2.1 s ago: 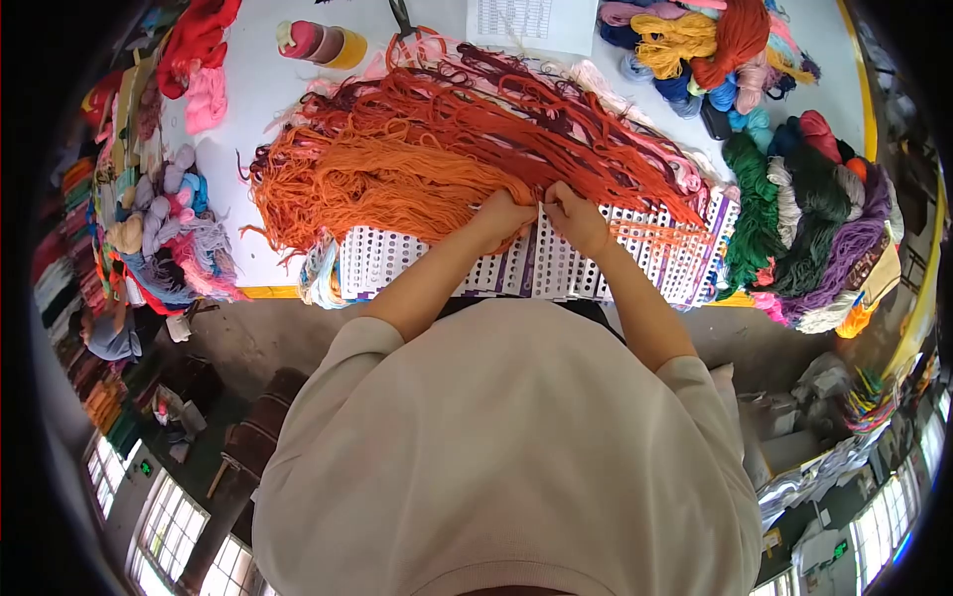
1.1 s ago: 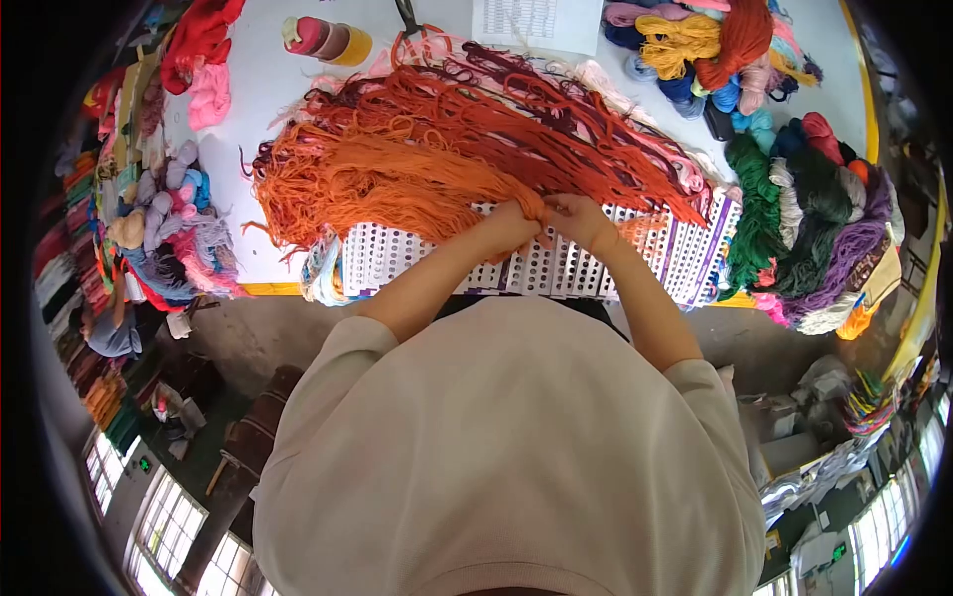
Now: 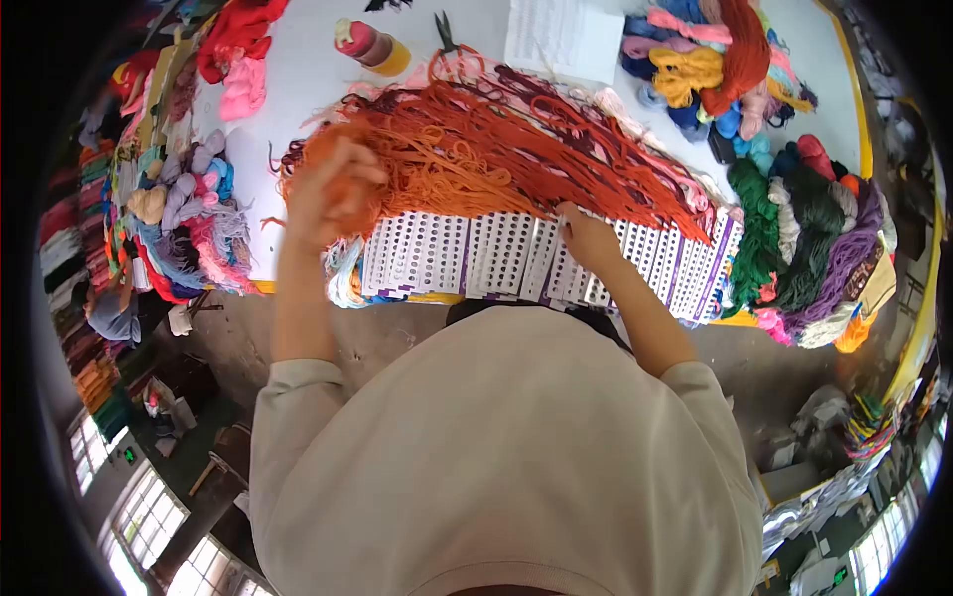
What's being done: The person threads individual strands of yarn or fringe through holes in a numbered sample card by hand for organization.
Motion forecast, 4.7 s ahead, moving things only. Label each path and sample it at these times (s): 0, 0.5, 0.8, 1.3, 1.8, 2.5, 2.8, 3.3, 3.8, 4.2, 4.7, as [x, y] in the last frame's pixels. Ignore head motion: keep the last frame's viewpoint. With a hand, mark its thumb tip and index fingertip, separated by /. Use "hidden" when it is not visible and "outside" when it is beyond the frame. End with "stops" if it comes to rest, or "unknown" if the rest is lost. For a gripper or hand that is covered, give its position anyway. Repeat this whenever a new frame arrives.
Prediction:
orange yarn bundle: [354, 179] [434, 222] [406, 241] [397, 270] [392, 293] [382, 293] [409, 272] [467, 234] [400, 174] [355, 191] [468, 185]
small bunch of orange strands: hidden hidden hidden hidden hidden hidden hidden hidden [664, 235] [774, 309] [675, 261]
left hand: [356, 142]/[373, 159] [462, 212]/[520, 198] [442, 231]/[486, 232] [433, 271]/[485, 257] [404, 282]/[465, 277] [399, 284]/[447, 285] [447, 278]/[495, 262] [527, 236]/[549, 239] [285, 153]/[292, 152] [289, 166]/[299, 156] [567, 215]/[565, 227]
right hand: [564, 223]/[563, 210] [494, 239]/[493, 224] [497, 258]/[494, 254] [481, 279]/[481, 270] [471, 298]/[466, 284] [486, 299]/[478, 303] [477, 291]/[474, 284] [572, 253]/[566, 252] [776, 292]/[772, 282] [803, 309]/[801, 305] [585, 216]/[586, 214]

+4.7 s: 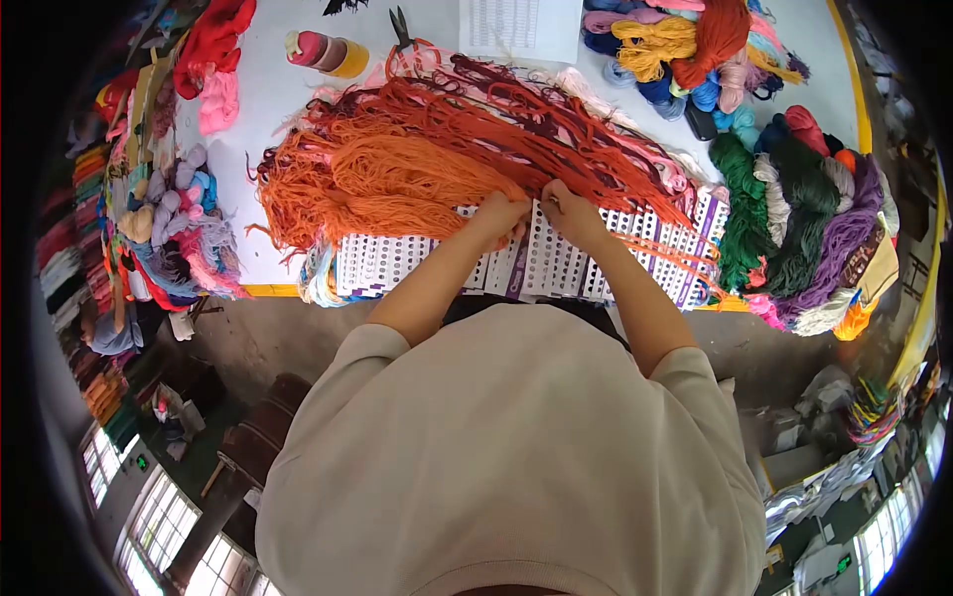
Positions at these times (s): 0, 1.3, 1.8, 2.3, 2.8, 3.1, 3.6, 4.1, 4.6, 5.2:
orange yarn bundle: [424, 182] [360, 183] [370, 242] [367, 278] [382, 288] [391, 289] [405, 299] [406, 292] [411, 272] [370, 186]
small bunch of orange strands: [648, 247] [459, 190] hidden hidden hidden hidden hidden hidden hidden hidden
left hand: [530, 205]/[528, 217] [311, 155]/[318, 163] [392, 211]/[455, 197] [411, 273]/[443, 265] [442, 295]/[466, 281] [458, 302]/[472, 296] [432, 305]/[493, 281] [430, 293]/[499, 267] [432, 265]/[496, 245] [250, 183]/[251, 178]
right hand: [549, 205]/[550, 202] [540, 220]/[547, 199] [479, 244]/[481, 226] [455, 292]/[454, 286] [476, 308]/[474, 303] [483, 309]/[482, 300] [489, 305]/[486, 290] [479, 298]/[478, 292] [486, 272]/[482, 271] [746, 275]/[739, 279]

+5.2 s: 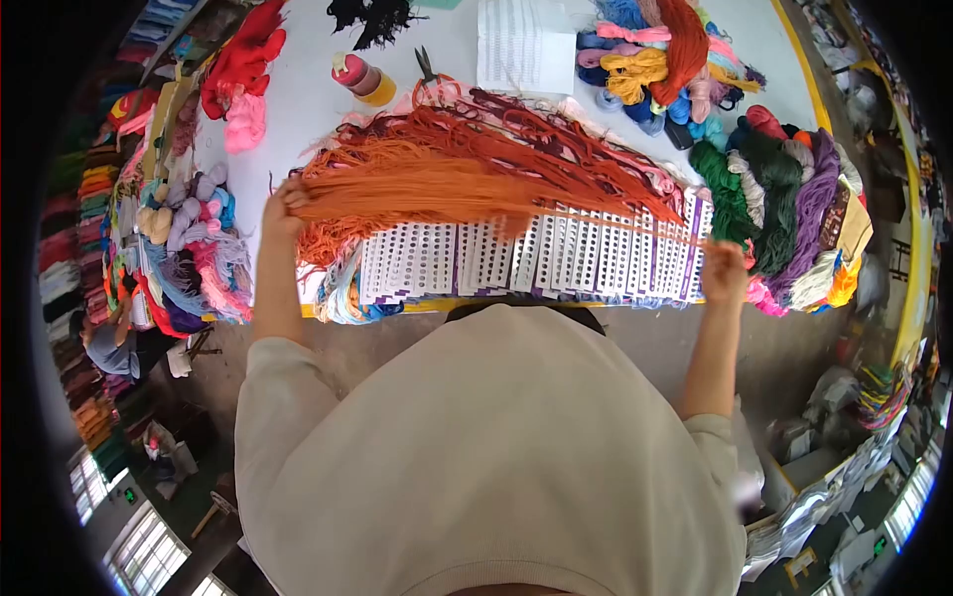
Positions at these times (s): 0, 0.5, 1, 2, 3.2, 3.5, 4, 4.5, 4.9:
orange yarn bundle: [402, 194] [422, 183] [479, 183] [475, 185] [462, 182] [451, 208] [446, 218] [447, 227] [450, 229]
small bunch of orange strands: [633, 226] [691, 260] [660, 241] [650, 236] hidden hidden hidden hidden hidden
left hand: [290, 179]/[292, 174] [484, 177]/[496, 180] [565, 207]/[562, 218] [539, 216]/[534, 216] [494, 165]/[532, 168] [490, 192]/[538, 190] [478, 201]/[520, 197] [460, 204]/[525, 204] [480, 219]/[529, 211]
right hand: [736, 246]/[731, 249] [644, 216]/[641, 214] [572, 206]/[574, 206] [566, 218]/[574, 212] [540, 184]/[536, 193] [515, 212]/[511, 210] [517, 225]/[517, 220] stops

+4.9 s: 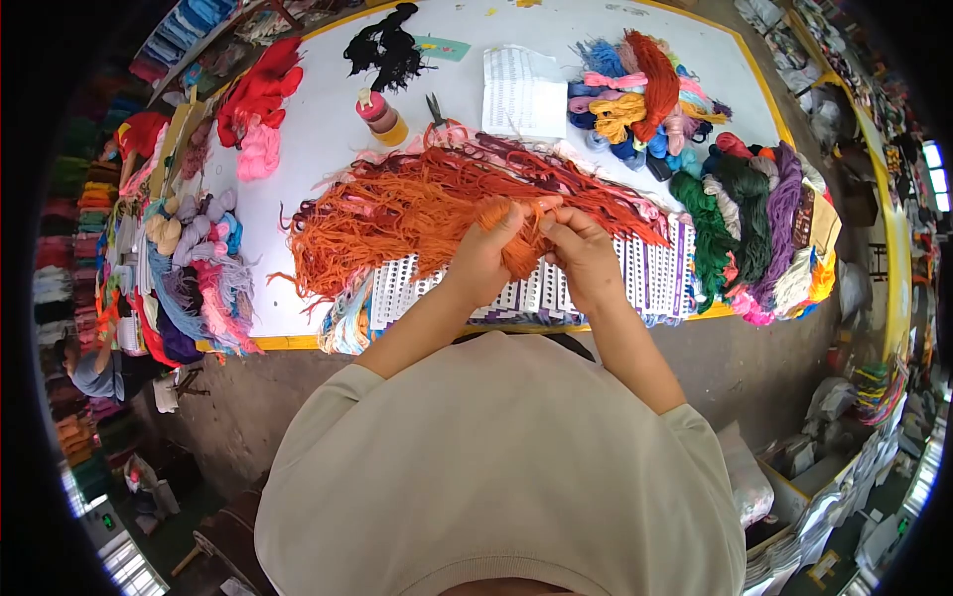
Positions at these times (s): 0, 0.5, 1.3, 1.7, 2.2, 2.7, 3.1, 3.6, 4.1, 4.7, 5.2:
orange yarn bundle: [488, 221] [485, 226] [523, 192] [449, 222] [471, 202] [497, 218] [520, 202] [487, 204] [499, 189] [527, 186] [526, 183]
small bunch of orange strands: hidden hidden [587, 203] [645, 252] [698, 252] [662, 252] [658, 249] [534, 217] hidden hidden hidden
left hand: [518, 207]/[554, 205] [522, 219]/[545, 216] [557, 184]/[573, 188] [353, 186]/[360, 180] [544, 218]/[552, 225] [569, 243]/[568, 253] [577, 225]/[583, 225] [482, 193]/[485, 198] [512, 162]/[537, 165] [564, 179]/[578, 179] [572, 186]/[579, 185]
right hand: [545, 222]/[542, 219] [545, 234]/[547, 227] [602, 212]/[599, 214] [736, 246]/[734, 249] [622, 231]/[619, 230] [583, 234]/[583, 234] [583, 241]/[580, 237] [579, 244]/[584, 234] [569, 207]/[570, 199] [582, 199]/[581, 198] [589, 195]/[587, 195]

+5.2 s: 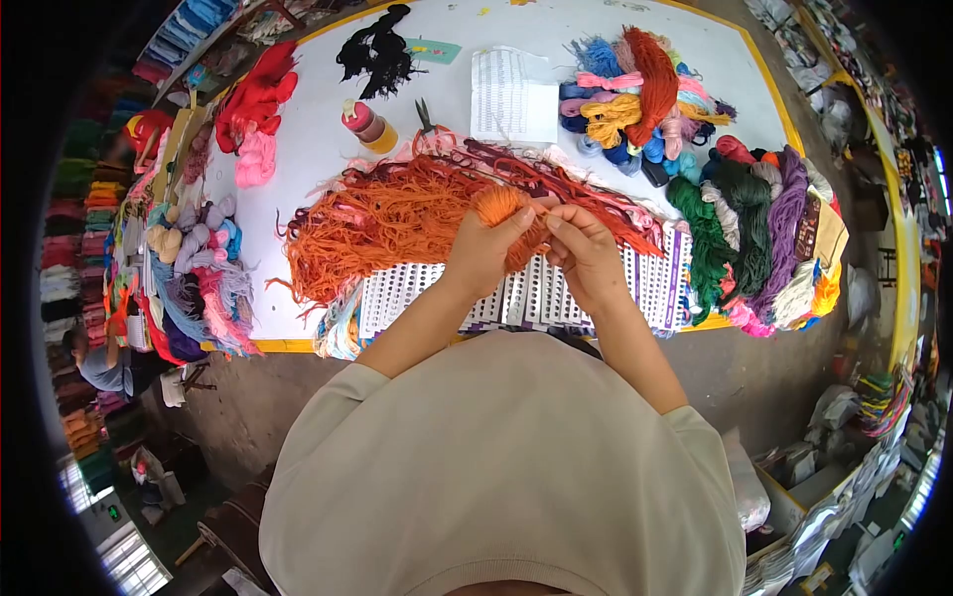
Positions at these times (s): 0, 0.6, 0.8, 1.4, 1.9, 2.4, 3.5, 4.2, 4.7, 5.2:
orange yarn bundle: [485, 209] [494, 217] [498, 216] [491, 208] [405, 231] [481, 221] [499, 225] [497, 199] [516, 227] [517, 232]
small bunch of orange strands: hidden hidden hidden [565, 203] [656, 283] [669, 295] [662, 295] hidden hidden hidden
left hand: [534, 211]/[543, 209] [515, 192]/[549, 194] [527, 197]/[560, 199] [531, 191]/[546, 203] [292, 198]/[295, 196] [563, 244]/[560, 256] [565, 255]/[557, 259] [519, 181]/[542, 189] [545, 208]/[575, 202] [550, 218]/[579, 214]
right hand: [553, 219]/[551, 219] [562, 214]/[556, 213] [551, 220]/[549, 217] [582, 215]/[575, 217] [769, 303]/[770, 310] [592, 248]/[592, 245] [577, 259]/[578, 254] [571, 234]/[573, 233] stops

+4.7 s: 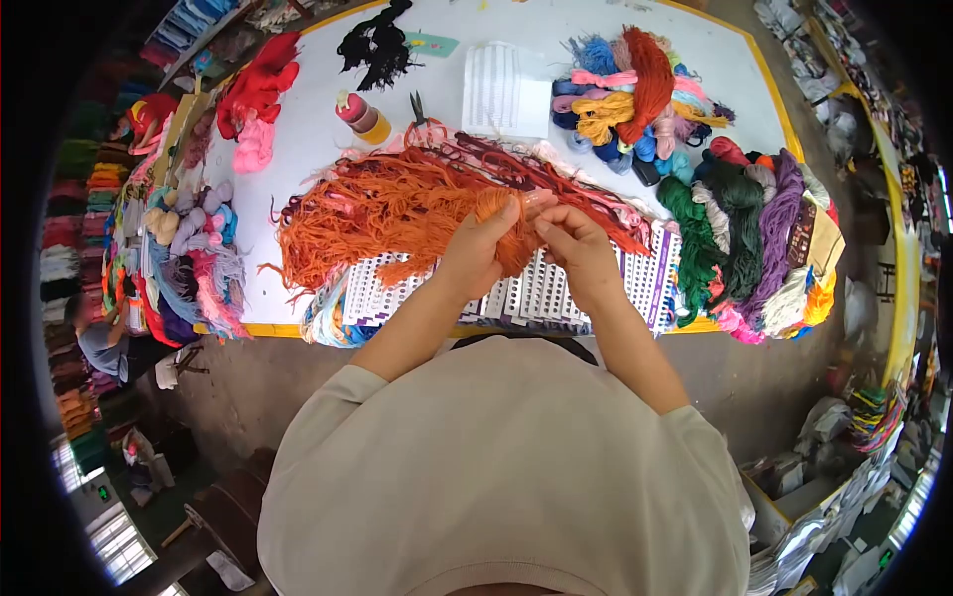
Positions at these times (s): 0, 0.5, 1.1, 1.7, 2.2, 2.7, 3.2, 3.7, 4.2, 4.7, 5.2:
orange yarn bundle: [484, 216] [484, 221] [476, 228] [463, 230] [442, 219] [392, 231] [480, 220] [483, 215] [500, 220] [459, 208] [484, 193]
small bunch of orange strands: hidden hidden hidden hidden [540, 223] [711, 323] [656, 284] [651, 288] [575, 246] [510, 218] hidden
left hand: [511, 197]/[545, 193] [515, 208]/[546, 205] [490, 201]/[537, 208] [487, 213]/[522, 213] [478, 191]/[480, 210] [281, 200]/[293, 197] [563, 245]/[560, 256] [535, 235]/[537, 244] [577, 250]/[578, 257] [426, 180]/[426, 186] [497, 165]/[534, 172]
right hand: [540, 226]/[538, 221] [537, 231]/[535, 228] [537, 229]/[535, 225] [520, 237]/[518, 238] [566, 236]/[561, 239] [790, 316]/[787, 315] [576, 243]/[578, 242] [574, 247]/[579, 248] [573, 248]/[575, 244] [570, 260]/[577, 255] [561, 210]/[563, 205]

